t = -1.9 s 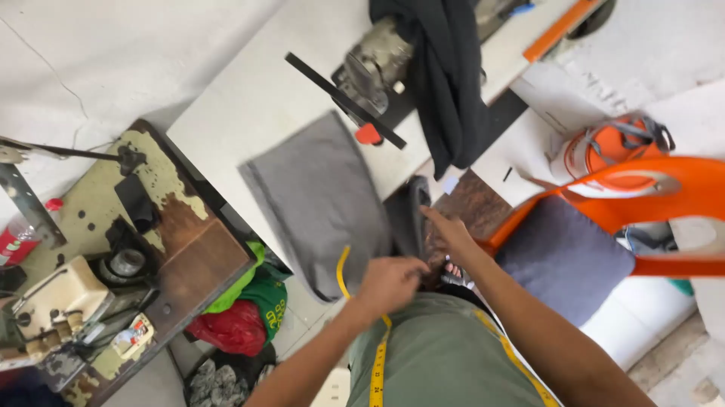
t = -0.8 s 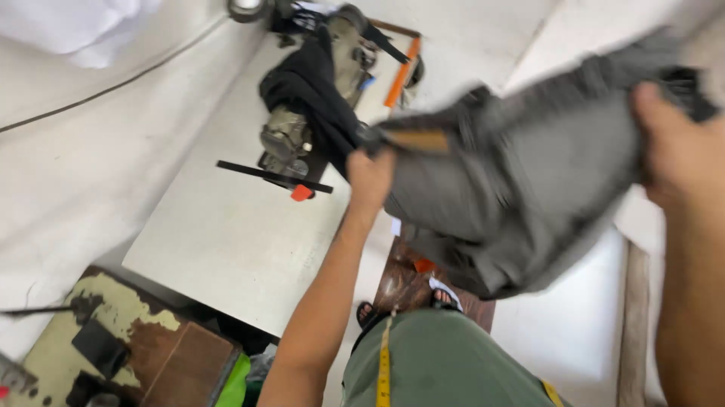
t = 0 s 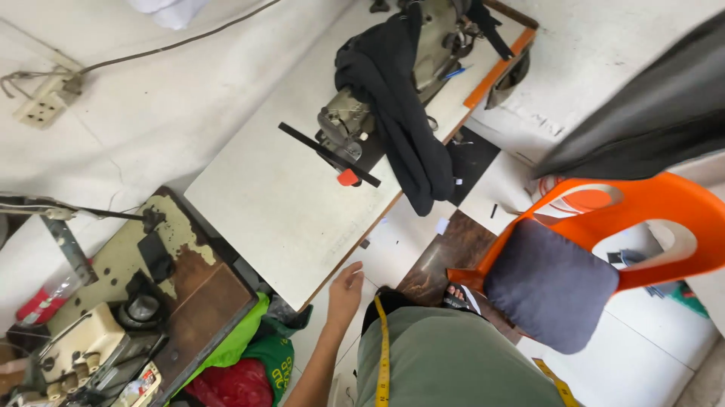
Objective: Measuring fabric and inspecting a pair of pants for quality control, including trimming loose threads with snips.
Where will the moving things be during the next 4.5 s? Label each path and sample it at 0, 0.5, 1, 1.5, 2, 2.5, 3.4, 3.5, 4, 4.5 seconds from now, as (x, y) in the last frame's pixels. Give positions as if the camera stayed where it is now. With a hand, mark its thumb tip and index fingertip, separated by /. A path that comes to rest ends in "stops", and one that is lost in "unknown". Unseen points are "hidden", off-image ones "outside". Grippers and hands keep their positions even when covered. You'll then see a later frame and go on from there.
black pants with white stitching: (391, 102) (391, 102) (359, 28) (496, 206) (49, 258) (134, 213) (253, 205) (254, 202) (254, 203) (234, 212)
orange tailor's chalk: (348, 177) (348, 177) (348, 177) (348, 177) hidden hidden (355, 185) (365, 179) (452, 104) hidden
left hand: (360, 273)/(361, 261) (308, 85)/(311, 98) (347, 8)/(338, 20) (434, 242)/(442, 235) (51, 257)/(61, 248) (223, 284)/(218, 272) (311, 244)/(311, 247) (310, 244)/(308, 247) (332, 242)/(331, 245) (261, 295)/(275, 303)

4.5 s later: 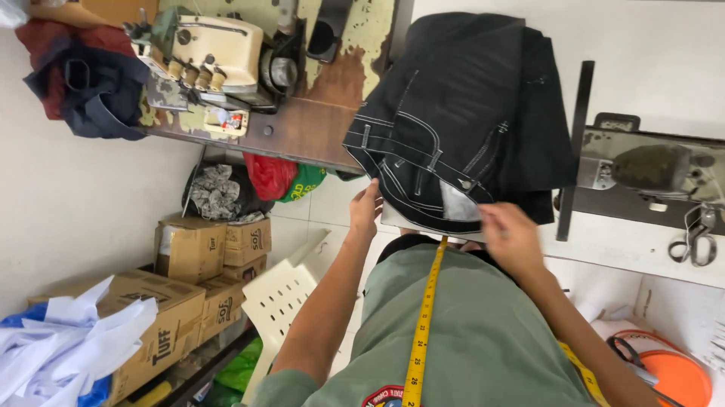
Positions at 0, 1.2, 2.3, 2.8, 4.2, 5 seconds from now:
black pants with white stitching: (464, 119) (447, 214) (422, 139) (422, 123) (435, 115) (440, 90)
yellow measuring tape: (423, 328) (423, 328) (423, 328) (399, 305) (486, 297) (460, 282)
left hand: (376, 178)/(373, 187) (296, 131)/(297, 133) (526, 81)/(536, 45) (493, 160)/(482, 141) (532, 143)/(534, 143) (504, 133)/(511, 105)
right hand: (489, 218)/(482, 207) (634, 154)/(611, 152) (497, 217)/(498, 224) (493, 239)/(480, 263) (520, 180)/(505, 180) (511, 167)/(496, 171)

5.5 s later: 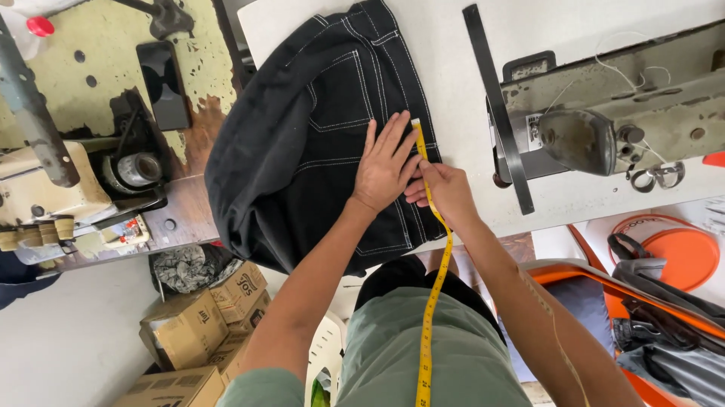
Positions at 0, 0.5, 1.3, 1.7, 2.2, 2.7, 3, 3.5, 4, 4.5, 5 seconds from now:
black pants with white stitching: (317, 141) (320, 149) (322, 154) (311, 165) (312, 160) (309, 154) (301, 157) (303, 163) (300, 173) (304, 186) (303, 187)
orange tailor's chalk: (715, 159) (715, 159) outside (723, 161) (446, 202) (439, 200) (440, 159) (404, 119) (451, 155) (434, 179) (422, 180)
yellow measuring tape: (434, 294) (450, 302) (449, 296) (451, 300) (449, 299) (426, 294) (416, 290) (415, 293) (421, 301) (435, 309) (430, 310)
left hand: (422, 156)/(418, 129) (421, 157)/(416, 132) (426, 171)/(414, 140) (423, 163)/(414, 134) (424, 163)/(419, 142) (422, 159)/(414, 136) (422, 157)/(415, 134) (422, 159)/(415, 134) (416, 169)/(418, 137) (431, 190)/(422, 139) (429, 187)/(422, 140)
right hand: (424, 162)/(411, 176) (427, 182)/(417, 194) (703, 146)/outside (713, 161)/(702, 169) (433, 206)/(431, 199) (420, 204)/(426, 206) (441, 168)/(435, 156) (412, 115)/(409, 115) (454, 159)/(447, 153) (439, 177)/(431, 172) (431, 175)/(421, 173)

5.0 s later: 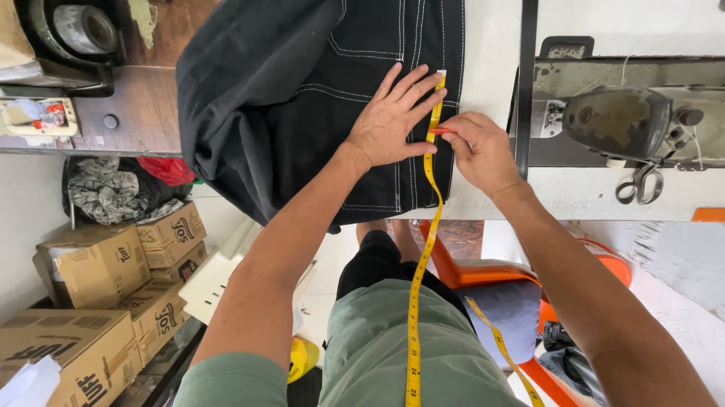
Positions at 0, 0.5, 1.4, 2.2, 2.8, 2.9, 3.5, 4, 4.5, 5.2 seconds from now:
black pants with white stitching: (308, 102) (311, 95) (324, 83) (340, 109) (338, 101) (339, 97) (338, 94) (348, 86) stops
orange tailor's chalk: (442, 131) (556, 154) (695, 183) (724, 183) stops
metal scissors: (640, 181) (640, 181) (640, 181) (653, 152) (507, 273) (479, 257) (439, 219) (449, 185) (451, 175) (453, 166)
yellow measuring tape: (419, 271) (428, 275) (301, 321) stops
left hand: (438, 147)/(446, 91) (436, 135)/(444, 100) (442, 173)/(451, 164) (439, 150)/(436, 142) (439, 144)/(438, 144) (440, 145)/(440, 146) (439, 142)/(441, 145) (443, 142)/(438, 146) (443, 136)/(436, 143) (445, 138)/(432, 147)
right hand: (448, 131)/(437, 127) (463, 145)/(462, 146) (695, 186)/(682, 186) (627, 160)/(671, 133) (515, 247)/(492, 255) (481, 240)/(469, 243) (438, 192)/(438, 202) (441, 170)/(447, 180) (444, 160)/(447, 169) (448, 152)/(452, 163)

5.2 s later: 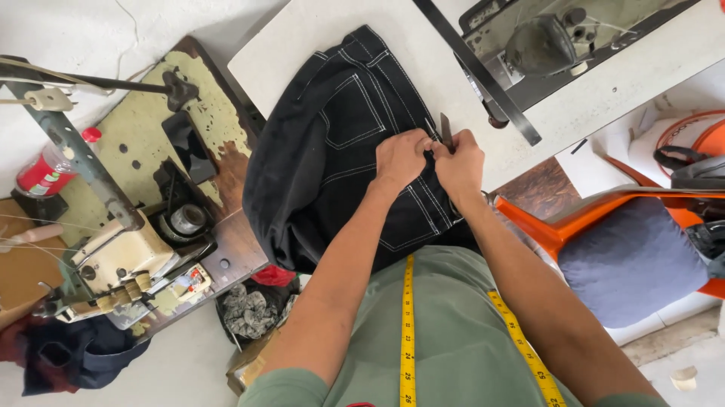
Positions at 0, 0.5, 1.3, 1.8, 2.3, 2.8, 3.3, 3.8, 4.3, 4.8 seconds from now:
black pants with white stitching: (340, 153) (343, 148) (309, 184) (309, 191) (302, 202) (298, 206) (303, 202) (302, 206) (302, 200) (304, 206)
metal scissors: (449, 153) (451, 144) (440, 153) (471, 162) (461, 188) (470, 241) (461, 239) (460, 249) (457, 243) (455, 245)
left hand: (429, 137)/(426, 148) (430, 133)/(428, 146) (383, 161)/(389, 171) (407, 187)/(420, 194) (401, 206)/(415, 217) (395, 193)/(413, 201) (400, 195)/(417, 204) (398, 198)/(412, 212) (392, 190)/(408, 201) (403, 200)/(412, 215)
right hand: (439, 145)/(449, 150) (438, 152)/(452, 150) (407, 162)/(409, 160) (438, 160)/(440, 160) (418, 182)/(418, 180) (452, 215)/(443, 222) (433, 214)/(431, 218) (428, 209)/(430, 214) (425, 218)/(426, 219) (423, 208)/(424, 211)

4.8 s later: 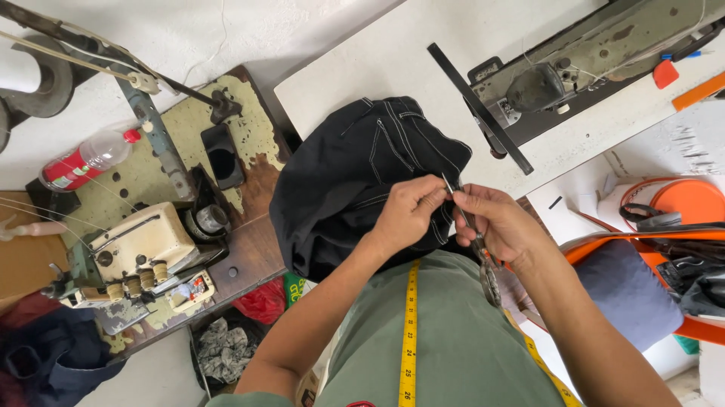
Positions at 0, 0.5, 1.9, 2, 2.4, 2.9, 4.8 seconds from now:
black pants with white stitching: (357, 183) (358, 179) (364, 188) (368, 185) (392, 176) (390, 176) (428, 140)
metal scissors: (476, 237) (475, 232) (496, 199) (495, 190) (506, 219) (707, 111) (705, 158)
left hand: (443, 181)/(449, 194) (444, 187)/(451, 198) (432, 163)/(439, 164) (435, 157)/(440, 155) (481, 209)/(498, 181) (470, 155)/(464, 140) (317, 292)/(294, 273)
right hand: (456, 193)/(454, 200) (456, 189)/(456, 201) (474, 171)/(476, 176) (474, 170)/(483, 158) (487, 197)/(483, 201) (714, 100)/(702, 98) (527, 30)/(505, 27)

